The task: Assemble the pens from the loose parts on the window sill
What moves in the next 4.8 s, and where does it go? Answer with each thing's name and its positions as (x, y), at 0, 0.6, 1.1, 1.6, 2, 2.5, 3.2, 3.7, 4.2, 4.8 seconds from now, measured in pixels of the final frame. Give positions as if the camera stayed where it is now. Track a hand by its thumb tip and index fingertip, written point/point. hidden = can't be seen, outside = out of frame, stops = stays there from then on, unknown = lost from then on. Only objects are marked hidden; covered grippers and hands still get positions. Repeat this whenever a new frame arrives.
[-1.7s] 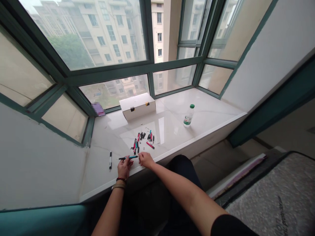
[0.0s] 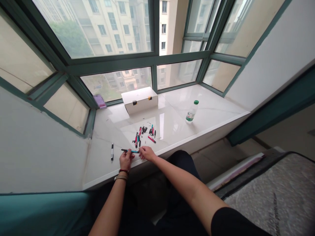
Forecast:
right hand: (139, 149)/(139, 154) (140, 151)/(139, 153) (140, 151)/(138, 150) (142, 148)/(140, 149) (139, 149)/(138, 151) (139, 150)/(137, 152) (141, 150)/(140, 150) (149, 142)/(147, 142) (140, 137)/(142, 136) (144, 138)/(143, 138)

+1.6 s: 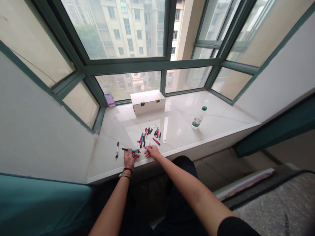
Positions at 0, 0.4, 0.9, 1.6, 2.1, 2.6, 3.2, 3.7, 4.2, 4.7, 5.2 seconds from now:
teal pen with black grip: (131, 151) (132, 149) (133, 148) (134, 149) (134, 150) (136, 150) (136, 151) (136, 151) stops
left hand: (131, 148)/(131, 149) (133, 148)/(133, 149) (133, 148)/(134, 148) (136, 148)/(136, 150) (134, 148)/(136, 150) (137, 149)/(138, 150) (137, 149)/(139, 150) (137, 149)/(140, 149) (138, 149)/(141, 151) (138, 150)/(141, 154) (139, 150)/(142, 154)
right hand: (146, 148)/(144, 148) (143, 148)/(142, 150) (143, 149)/(141, 151) (145, 149)/(144, 149) (153, 142)/(151, 143) (145, 137)/(147, 136) (148, 138)/(147, 138) (133, 139)/(132, 139) (136, 142)/(135, 142) (138, 142)/(137, 142) (135, 144)/(141, 142)

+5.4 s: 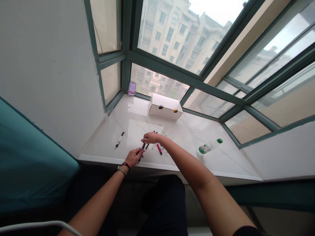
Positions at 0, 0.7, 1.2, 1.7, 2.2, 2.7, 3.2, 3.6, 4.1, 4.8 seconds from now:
teal pen with black grip: (142, 152) (141, 152) (141, 152) (142, 153) (144, 154) (145, 153) (142, 152) (133, 144) (122, 137) (121, 140)
left hand: (144, 151)/(144, 156) (143, 150)/(144, 153) (143, 150)/(145, 153) (145, 152)/(144, 156) (145, 153)/(147, 152) (145, 153)/(146, 153) (143, 150)/(144, 150) (135, 144)/(133, 145) (125, 141)/(121, 142) (124, 147)/(120, 141)
right hand: (143, 143)/(145, 143) (143, 140)/(146, 144) (144, 142)/(145, 143) (144, 142)/(148, 145) (142, 141)/(147, 145) (145, 140)/(148, 144) (151, 138)/(152, 144) (178, 154)/(178, 152) stops

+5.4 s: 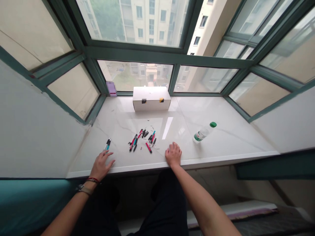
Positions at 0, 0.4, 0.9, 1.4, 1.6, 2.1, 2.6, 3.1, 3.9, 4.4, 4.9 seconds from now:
red pen barrel: (132, 144) (132, 144) (131, 147) (129, 148) (130, 150) (129, 150) (132, 162) (126, 175) (120, 154) stops
left hand: (114, 160)/(113, 153) (131, 154)/(129, 151) (130, 151)/(129, 150) (128, 152)/(127, 151) (128, 153)/(127, 152) (126, 154)/(126, 153) (128, 167)/(128, 165) (121, 189)/(126, 177) (121, 157)/(122, 155) stops
right hand: (169, 150)/(170, 146) (168, 149)/(169, 145) (168, 149)/(170, 144) (168, 149)/(170, 144) (168, 149)/(170, 144) (168, 152)/(169, 146) (153, 167)/(153, 161) (128, 183)/(129, 179) (150, 171)/(150, 171) (158, 150)/(157, 147) (157, 149)/(158, 149)

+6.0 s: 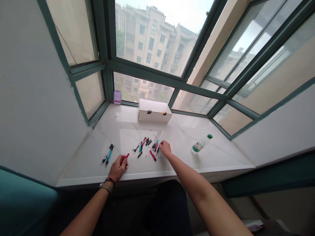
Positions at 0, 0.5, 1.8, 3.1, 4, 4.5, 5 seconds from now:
red pen barrel: (125, 157) (126, 158) (126, 158) (130, 161) (133, 161) (128, 157) (129, 160)
left hand: (128, 159)/(128, 159) (128, 159)/(128, 159) (128, 159)/(128, 159) (131, 162)/(131, 160) (132, 164)/(132, 162) (129, 161)/(129, 159) (130, 162)/(129, 159)
right hand: (160, 145)/(159, 145) (135, 153)/(134, 153) (141, 152)/(141, 148) (144, 157)/(142, 157) (137, 162)/(135, 158) (147, 152)/(146, 148) (151, 148)/(151, 149)

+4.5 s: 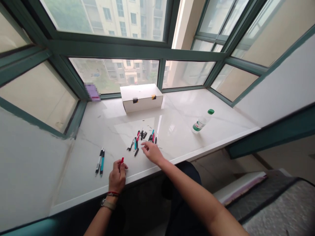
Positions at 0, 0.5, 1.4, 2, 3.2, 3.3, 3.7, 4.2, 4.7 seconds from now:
thin pen refill: hidden hidden hidden hidden hidden hidden (156, 133) (142, 144) (126, 157)
right hand: (142, 150)/(140, 146) (147, 142)/(147, 143) (135, 156)/(133, 157) (126, 159)/(124, 159) (158, 135)/(157, 133) unknown

